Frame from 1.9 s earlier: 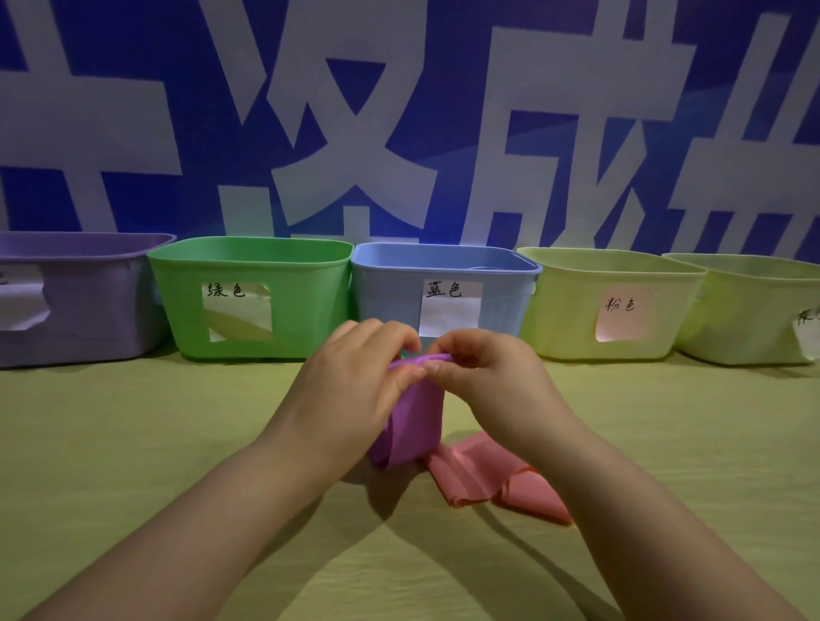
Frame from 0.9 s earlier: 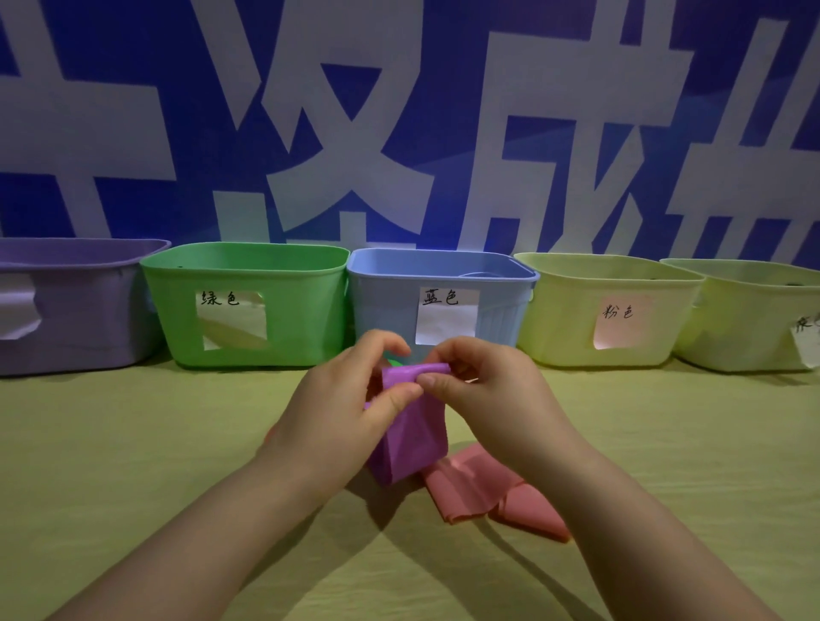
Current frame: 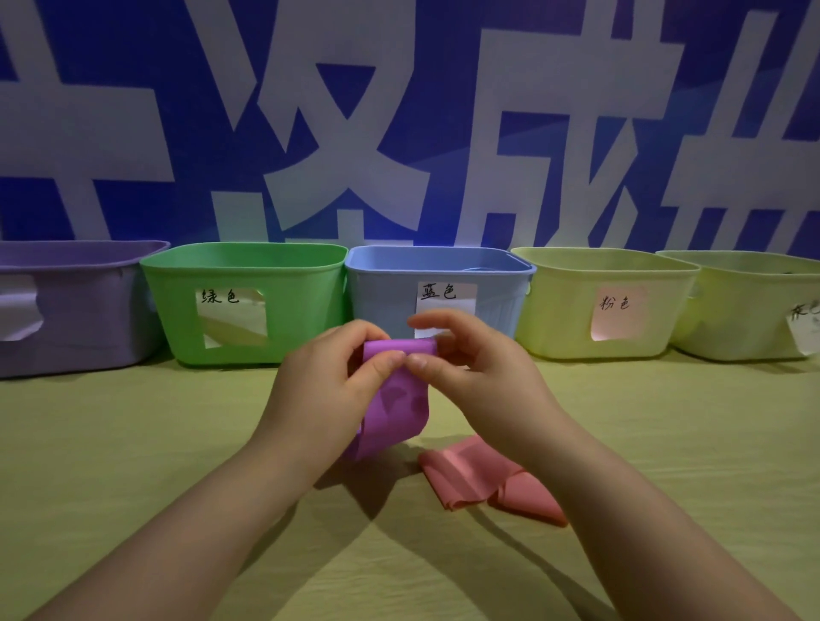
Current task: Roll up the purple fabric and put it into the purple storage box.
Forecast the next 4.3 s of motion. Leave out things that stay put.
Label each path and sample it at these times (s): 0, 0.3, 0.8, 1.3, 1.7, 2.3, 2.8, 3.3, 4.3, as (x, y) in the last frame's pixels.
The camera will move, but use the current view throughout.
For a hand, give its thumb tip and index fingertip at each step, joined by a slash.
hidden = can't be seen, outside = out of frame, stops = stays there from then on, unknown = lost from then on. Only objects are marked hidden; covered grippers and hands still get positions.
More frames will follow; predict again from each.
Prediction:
purple fabric band: (395, 399) (395, 389) (379, 407) (391, 391) (391, 384) (393, 407) (387, 418) (388, 389) (390, 372)
left hand: (407, 348)/(397, 356) (407, 356)/(410, 334) (402, 335)/(381, 356) (417, 357)/(407, 341) (412, 329)/(395, 356) (428, 341)/(399, 336) (407, 337)/(395, 340) (411, 338)/(406, 326) (412, 346)/(395, 314)
right hand: (400, 352)/(400, 334) (407, 346)/(397, 349) (397, 343)/(387, 336) (418, 323)/(411, 376) (402, 340)/(398, 326) (415, 318)/(402, 354) (411, 325)/(408, 371) (410, 335)/(405, 359) (412, 329)/(395, 366)

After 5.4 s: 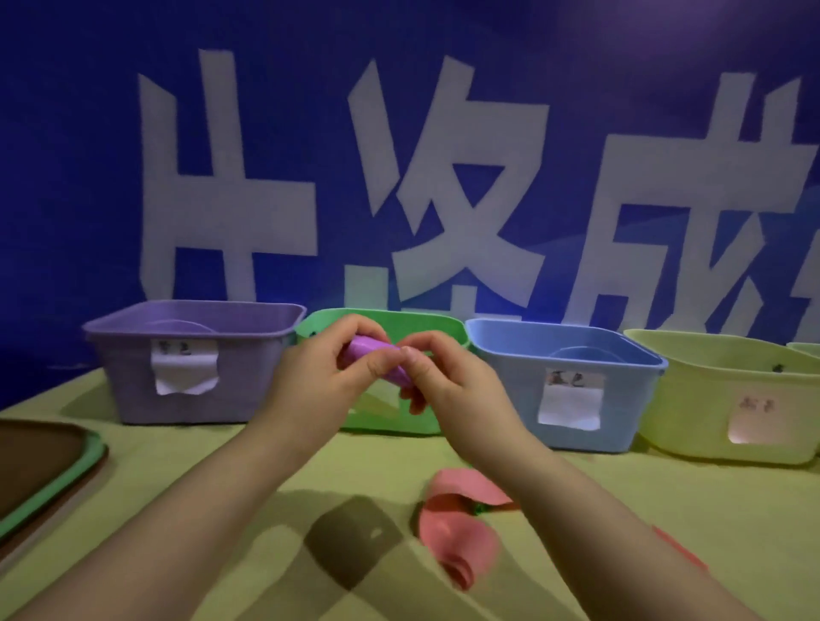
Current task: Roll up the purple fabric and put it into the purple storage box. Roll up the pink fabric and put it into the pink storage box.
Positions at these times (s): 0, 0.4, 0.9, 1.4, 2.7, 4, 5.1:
purple fabric band: (377, 356) (196, 325) (224, 319) hidden hidden hidden hidden
pink fabric band: (679, 548) (679, 548) (679, 548) (679, 548) (727, 614) (640, 525) (651, 530)
left hand: (414, 343)/(393, 347) (205, 326)/(198, 315) (202, 317)/(212, 289) (287, 339)/(286, 348) outside/(641, 482) (595, 489)/(567, 447) (583, 461)/(579, 474)
right hand: (395, 345)/(386, 353) (195, 336)/(203, 319) (229, 313)/(237, 288) (291, 337)/(290, 345) (622, 489)/(607, 498) (614, 486)/(607, 492) (593, 483)/(597, 451)

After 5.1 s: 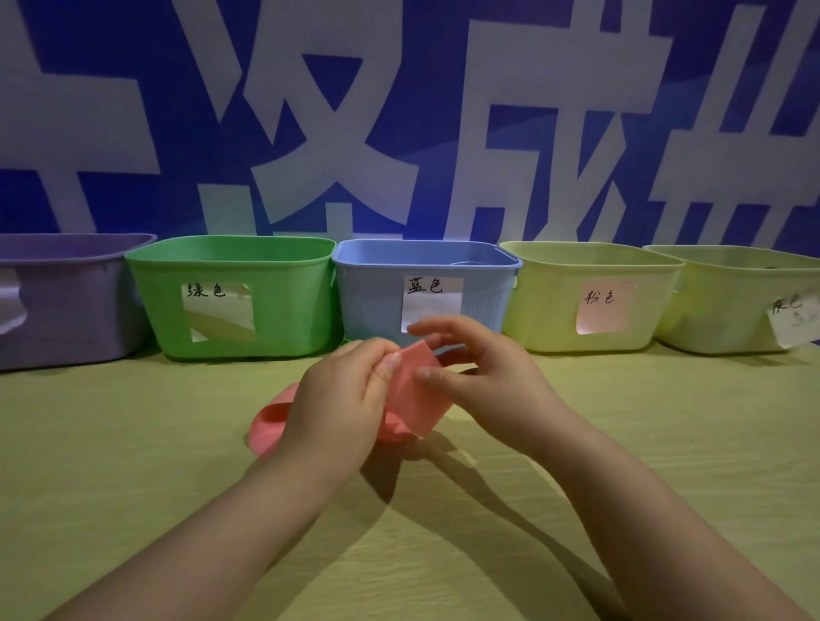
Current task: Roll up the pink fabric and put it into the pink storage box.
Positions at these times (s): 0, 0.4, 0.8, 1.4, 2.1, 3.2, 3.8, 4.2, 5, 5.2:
pink fabric band: (414, 391) (411, 404) (417, 402) (412, 410) (407, 418) (422, 407) (420, 393) (421, 395) (407, 409) (403, 407)
left hand: (399, 348)/(405, 364) (402, 351)/(410, 348) (398, 355)/(418, 356) (404, 358)/(406, 364) (407, 343)/(398, 379) (412, 345)/(412, 377) (417, 348)/(416, 353) (425, 340)/(415, 354) (422, 361)/(411, 352) (415, 355)/(408, 357)
right hand: (408, 368)/(402, 334) (404, 354)/(408, 353) (412, 355)/(414, 344) (409, 352)/(408, 353) (413, 354)/(422, 386) (410, 360)/(416, 367) (422, 325)/(424, 374) (415, 345)/(420, 351) (419, 330)/(421, 369) (409, 340)/(409, 333)

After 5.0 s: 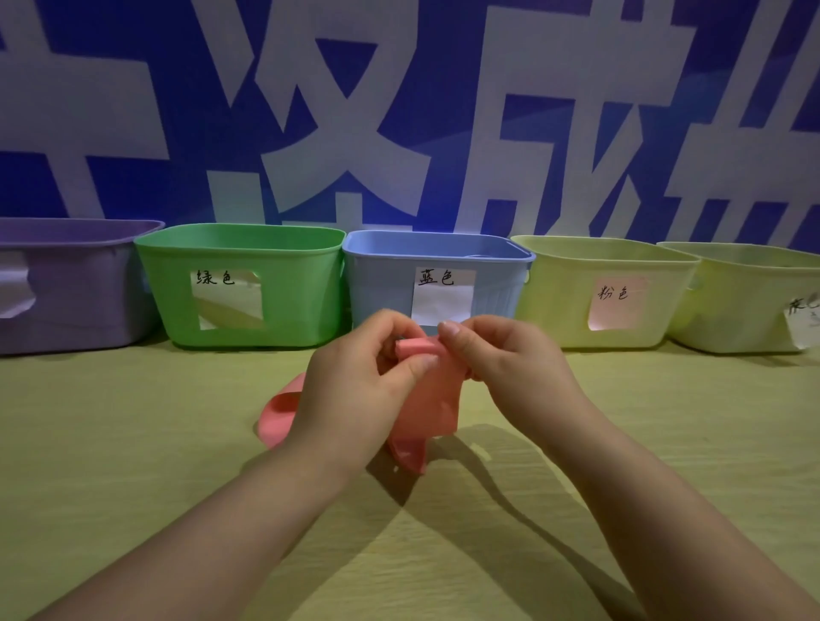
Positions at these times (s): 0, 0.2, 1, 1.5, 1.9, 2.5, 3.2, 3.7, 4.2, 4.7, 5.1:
pink fabric band: (427, 399) (421, 398) (416, 383) (412, 376) (409, 376) (408, 370) (423, 400) (420, 392) (431, 380) (434, 370) (432, 364)
left hand: (437, 353)/(427, 343) (431, 346)/(423, 348) (424, 331)/(415, 330) (436, 337)/(413, 342) (435, 333)/(413, 330) (453, 357)/(414, 365) (450, 360)/(439, 330) (438, 333)/(431, 332) (424, 321)/(422, 330) (429, 325)/(423, 318) (423, 333)/(421, 318)
right hand: (435, 321)/(437, 361) (425, 331)/(425, 324) (424, 342)/(426, 315) (437, 326)/(425, 373) (426, 335)/(409, 357) (433, 320)/(432, 375) (436, 319)/(440, 364) (431, 328)/(423, 323) (420, 335)/(429, 319) (414, 347)/(421, 319) (421, 330)/(420, 313)

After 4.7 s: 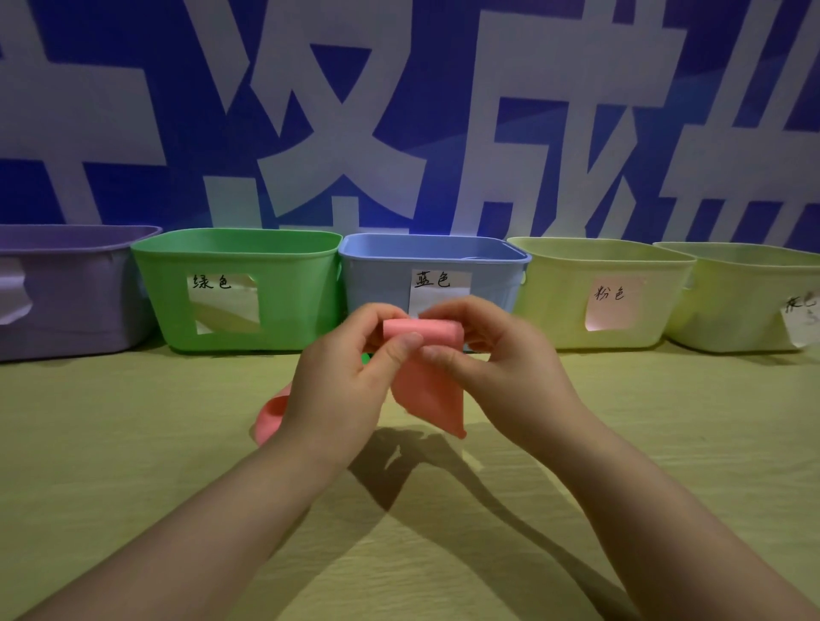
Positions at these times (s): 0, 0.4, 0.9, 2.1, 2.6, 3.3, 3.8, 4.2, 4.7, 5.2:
pink fabric band: (428, 371) (426, 365) (423, 353) (413, 326) (419, 325) (667, 224) (616, 241) hidden hidden hidden
left hand: (423, 326)/(417, 319) (417, 334)/(414, 319) (427, 334)/(421, 323) (416, 323)/(414, 348) (420, 323)/(426, 334) (673, 221)/(680, 223) (626, 237)/(604, 247) (623, 228)/(614, 207) (510, 270)/(496, 296) (315, 324)/(319, 330)
right hand: (407, 349)/(415, 321) (415, 331)/(413, 314) (420, 333)/(417, 294) (423, 343)/(416, 314) (416, 334)/(424, 314) (673, 220)/(666, 203) (628, 236)/(624, 228) (648, 225)/(625, 228) (516, 271)/(489, 277) (331, 315)/(316, 315)

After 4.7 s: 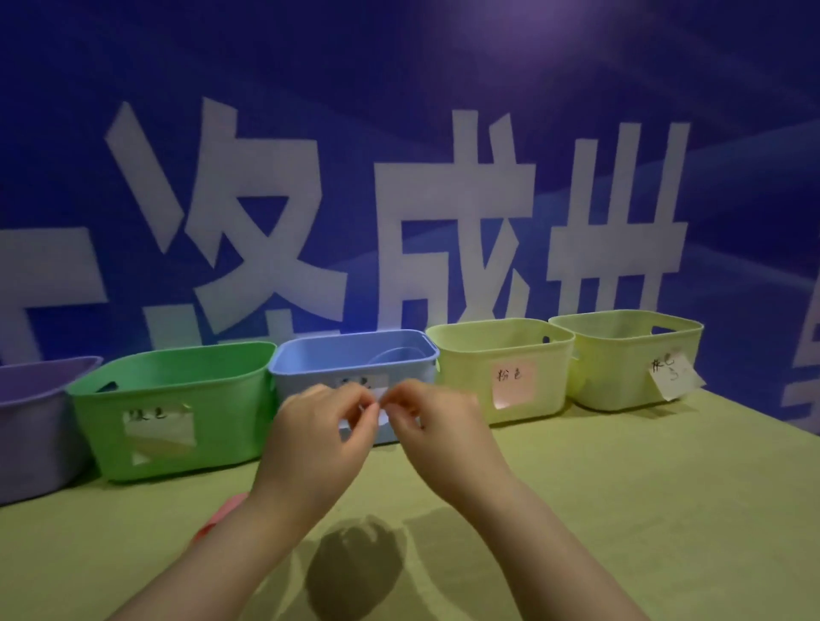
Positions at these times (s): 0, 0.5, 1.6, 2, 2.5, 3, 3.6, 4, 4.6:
pink fabric band: (223, 515) (223, 515) (229, 518) (245, 495) (251, 515) (258, 529) (254, 542) (241, 554) (245, 550)
left hand: (374, 403)/(373, 418) (217, 469)/(224, 469) (222, 487)/(218, 471) (256, 499)/(247, 461) (246, 501)/(246, 495) (250, 503)/(246, 490) (249, 495)/(249, 497) (254, 497)/(256, 493) (246, 498)/(248, 502)
right hand: (388, 396)/(372, 398) (235, 454)/(224, 452) (238, 500)/(233, 508) (263, 478)/(248, 472) (236, 497)/(246, 465) (250, 492)/(250, 489) (253, 485)/(252, 487) (254, 489)/(247, 494) (250, 497)/(248, 504)

